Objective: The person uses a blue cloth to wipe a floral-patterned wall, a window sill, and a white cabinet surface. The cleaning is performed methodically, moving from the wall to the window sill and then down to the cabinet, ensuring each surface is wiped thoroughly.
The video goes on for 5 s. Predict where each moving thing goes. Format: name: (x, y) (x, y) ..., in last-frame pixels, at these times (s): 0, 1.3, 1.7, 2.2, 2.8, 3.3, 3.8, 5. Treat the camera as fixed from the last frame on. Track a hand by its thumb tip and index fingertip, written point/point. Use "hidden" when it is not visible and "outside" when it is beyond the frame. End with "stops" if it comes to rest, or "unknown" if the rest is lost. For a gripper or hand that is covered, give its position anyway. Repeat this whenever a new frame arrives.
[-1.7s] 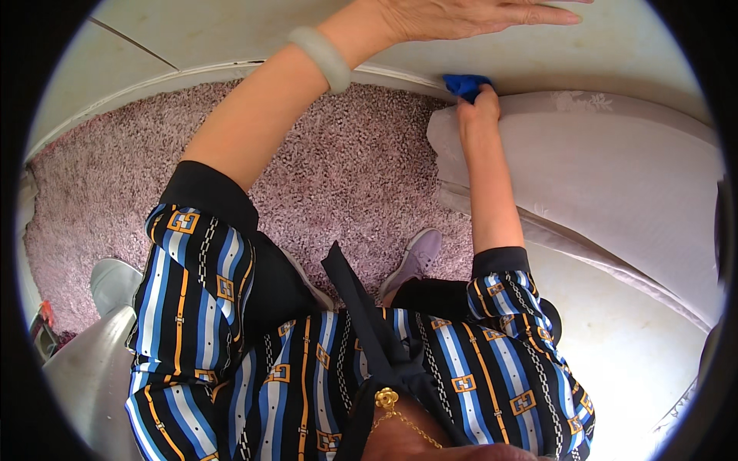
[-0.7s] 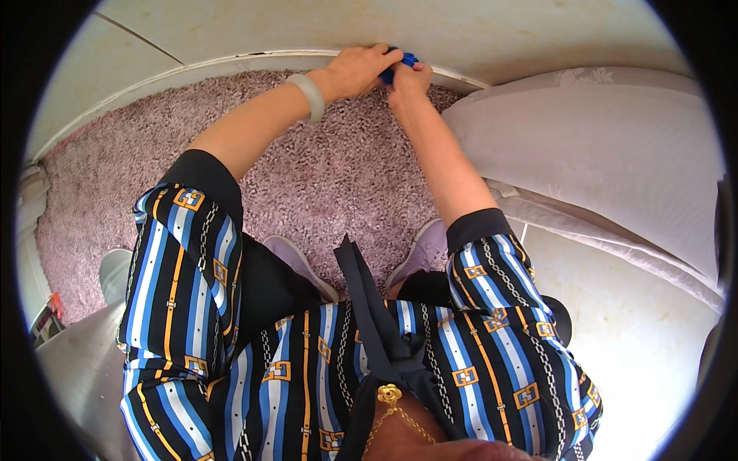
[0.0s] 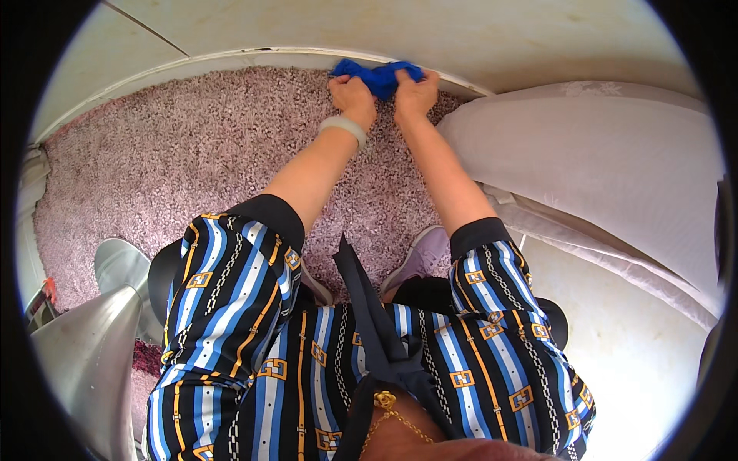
blue cloth: (378, 76) (380, 74) (461, 92) (382, 72) (345, 73) (412, 72) (404, 78) (354, 58)
left hand: (360, 77)/(348, 73) (391, 86)/(393, 77) (459, 97)/(457, 82) (409, 93)/(412, 83) (373, 78)/(380, 72) (404, 86)/(403, 78) (410, 84)/(394, 70) (355, 67)/(358, 71)
right hand: (402, 72)/(419, 71) (393, 77)/(401, 63) (486, 91)/(495, 95) (391, 75)/(396, 64) (346, 74)/(344, 62) (396, 78)/(431, 66) (416, 82)/(432, 68) (361, 65)/(365, 55)

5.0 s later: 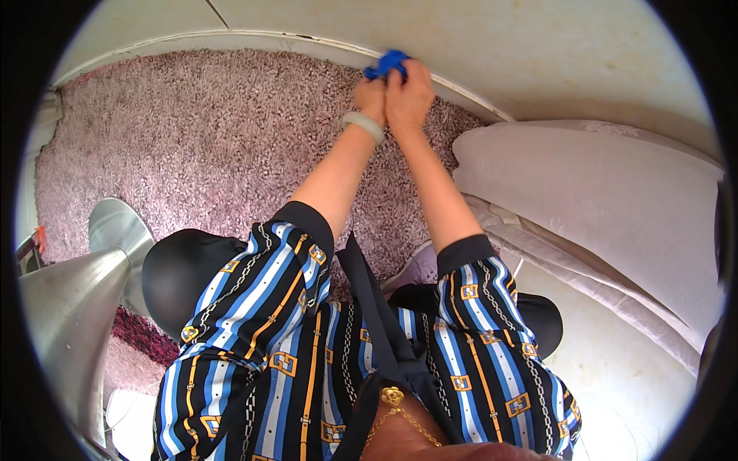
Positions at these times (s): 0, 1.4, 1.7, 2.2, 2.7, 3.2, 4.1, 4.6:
blue cloth: (387, 65) (366, 69) (409, 80) (428, 89) (361, 55) (326, 50) (274, 40) (313, 38)
left hand: (386, 75)/(387, 78) (388, 74)/(390, 68) (406, 71)/(410, 70) (416, 81)/(417, 82) (353, 51)/(355, 52) (314, 51)/(323, 49) (274, 47)/(261, 42) (319, 55)/(312, 50)
right hand: (396, 72)/(402, 63) (380, 79)/(386, 61) (419, 83)/(425, 70) (421, 94)/(440, 90) (379, 55)/(384, 58) (339, 63)/(336, 43) (309, 55)/(285, 31) (331, 61)/(312, 37)

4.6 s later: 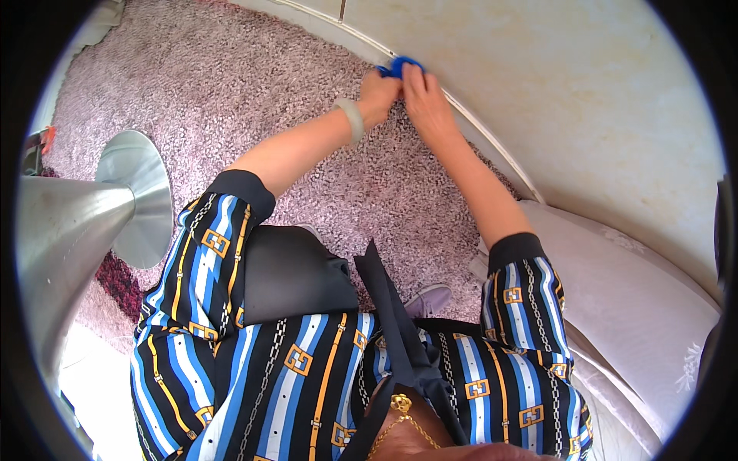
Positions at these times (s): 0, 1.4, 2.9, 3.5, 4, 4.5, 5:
blue cloth: (401, 67) (419, 86) (363, 47) (364, 48) (319, 23) outside outside
left hand: (398, 84)/(392, 75) (417, 104)/(420, 91) (369, 44)/(344, 39) (361, 37)/(348, 40) (317, 16)/(312, 23) outside/(239, 2) outside/(262, 10)
right hand: (411, 96)/(405, 67) (430, 108)/(427, 84) (412, 100)/(405, 63) (403, 95)/(406, 65) (413, 88)/(411, 71) (421, 96)/(416, 73) (415, 98)/(413, 76)

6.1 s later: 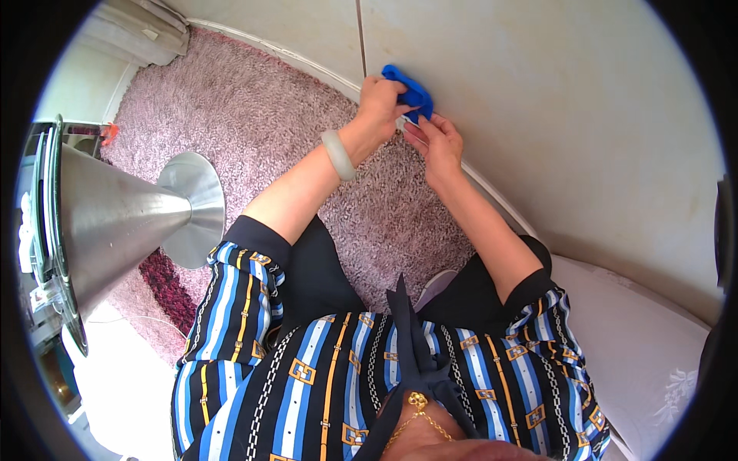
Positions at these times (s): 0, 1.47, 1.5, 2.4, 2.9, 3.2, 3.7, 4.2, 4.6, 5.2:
blue cloth: (412, 93) (454, 113) (452, 116) (483, 149) (532, 119) (498, 128) (539, 87) (571, 22) (485, 103) (492, 89)
left hand: (397, 87)/(401, 83) (452, 117)/(455, 106) (450, 121)/(453, 112) (475, 152)/(479, 138) (481, 112)/(498, 119) (476, 115)/(479, 120) (477, 106)/(481, 48) (476, 112)/(480, 48) (465, 93)/(474, 43) (466, 98)/(465, 33)
right hand: (419, 117)/(419, 115) (481, 120)/(478, 119) (477, 124)/(475, 123) (502, 158)/(486, 152) (517, 122)/(524, 104) (503, 153)/(494, 143) (509, 105)/(516, 72) (517, 39)/outside (505, 125)/(472, 92) (505, 121)/(474, 75)

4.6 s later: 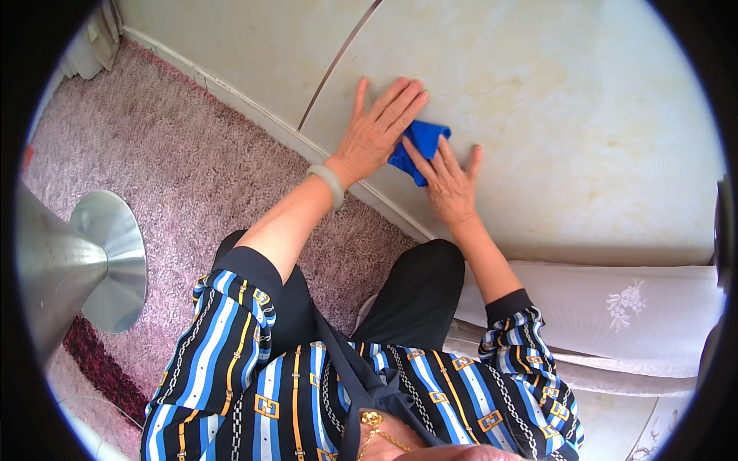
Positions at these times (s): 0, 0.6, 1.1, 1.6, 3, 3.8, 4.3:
blue cloth: (420, 148) (429, 135) (494, 24) (470, 52) (434, 48) (547, 88) (416, 130)
left hand: (402, 139)/(426, 97) (401, 142)/(421, 87) (401, 148)/(407, 79) (395, 139)/(378, 63) (383, 130)/(327, 63) (382, 129)/(329, 63) (375, 126)/(329, 63)
right hand: (435, 166)/(412, 138) (435, 163)/(418, 124) (470, 51)/(498, 1) (470, 88)/(474, 30) (442, 82)/(433, 28) (518, 105)/(547, 69) (439, 151)/(415, 119)

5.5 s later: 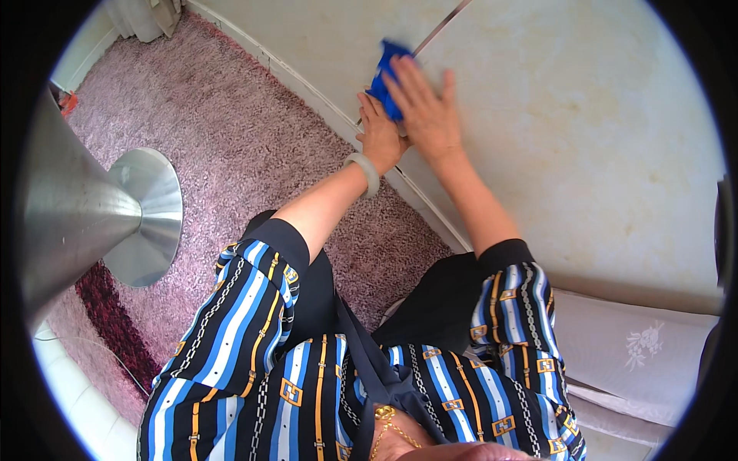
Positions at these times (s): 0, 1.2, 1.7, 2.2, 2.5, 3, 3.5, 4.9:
blue cloth: (392, 78) (516, 45) (481, 102) (438, 163) (579, 153) (464, 173) (540, 93) outside
left hand: (419, 143)/(375, 90) (432, 141)/(382, 86) (428, 147)/(380, 89) (433, 146)/(391, 84) (459, 149)/(410, 79) (456, 149)/(407, 80) (457, 148)/(409, 78) (416, 143)/(392, 76)
right hand: (413, 110)/(399, 74) (493, 80)/(502, 28) (497, 137)/(489, 94) (457, 183)/(434, 155) (559, 171)/(582, 142) (487, 192)/(471, 167) (532, 125)/(554, 87) (470, 29)/outside

